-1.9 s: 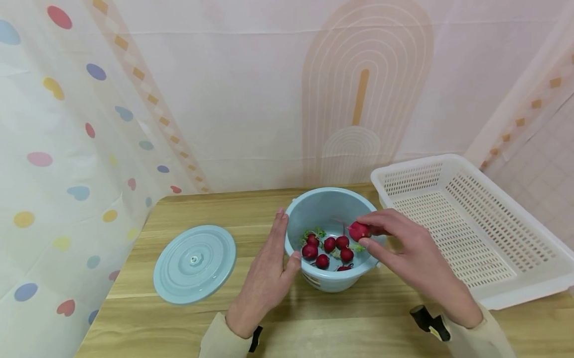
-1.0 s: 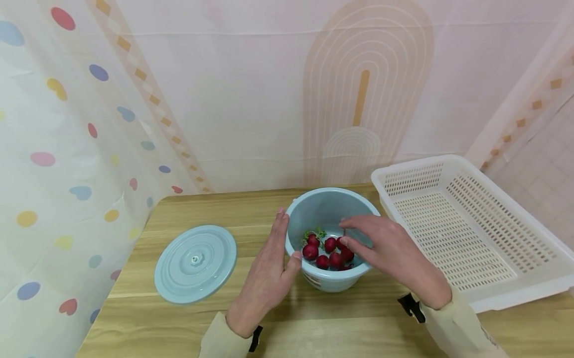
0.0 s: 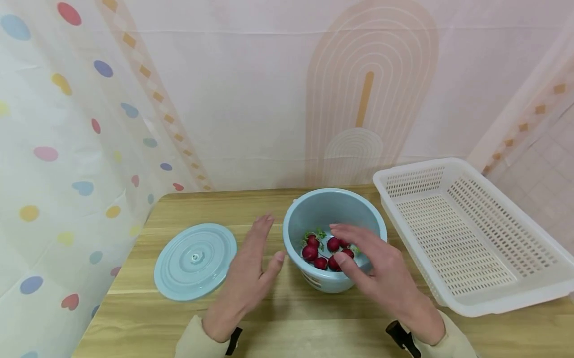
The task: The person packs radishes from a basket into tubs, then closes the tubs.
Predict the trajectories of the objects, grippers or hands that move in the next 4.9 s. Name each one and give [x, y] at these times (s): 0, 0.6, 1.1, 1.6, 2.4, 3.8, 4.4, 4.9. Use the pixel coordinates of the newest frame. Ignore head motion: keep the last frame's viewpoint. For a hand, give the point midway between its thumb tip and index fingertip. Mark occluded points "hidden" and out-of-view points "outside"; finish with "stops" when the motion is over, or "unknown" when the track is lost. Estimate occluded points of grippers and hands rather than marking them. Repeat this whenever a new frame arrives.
light blue round lid: [196, 261] [196, 261] [196, 261] [196, 261] [195, 261] [191, 257] [185, 259] [182, 260]
left hand: [265, 233] [204, 248] [170, 255] [157, 252] [152, 254] [143, 259] [134, 262] [127, 266]
right hand: [318, 245] [273, 271] [230, 286] [224, 266] [214, 256] [218, 247] stops

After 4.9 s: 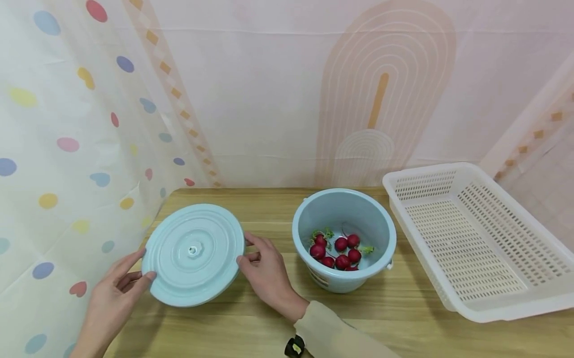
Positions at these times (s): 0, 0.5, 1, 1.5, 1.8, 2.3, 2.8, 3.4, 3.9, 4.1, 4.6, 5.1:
light blue round lid: [194, 254] [194, 253] [201, 249] [219, 244] [232, 242] [253, 240] [275, 234] [300, 232] [315, 229] [321, 229] [335, 229] [342, 228]
left hand: [140, 257] [132, 256] [134, 253] [151, 248] [164, 247] [184, 244] [206, 237] [233, 235] [249, 232] [256, 231] [270, 231] [281, 230]
right hand: [228, 242] [232, 241] [242, 237] [261, 234] [276, 231] [298, 229] [321, 223] [344, 219] [358, 218] [364, 216] [373, 216] [378, 214]

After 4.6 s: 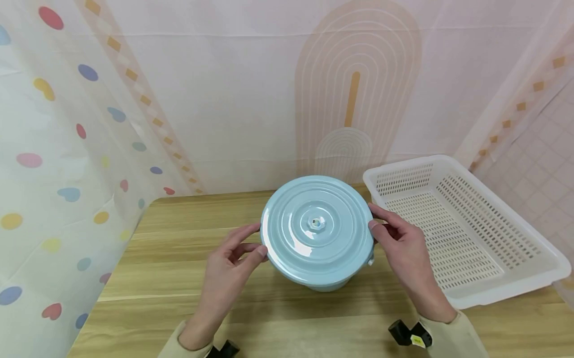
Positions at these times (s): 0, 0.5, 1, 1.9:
left hand: [252, 236] [263, 233] [265, 233] [260, 234]

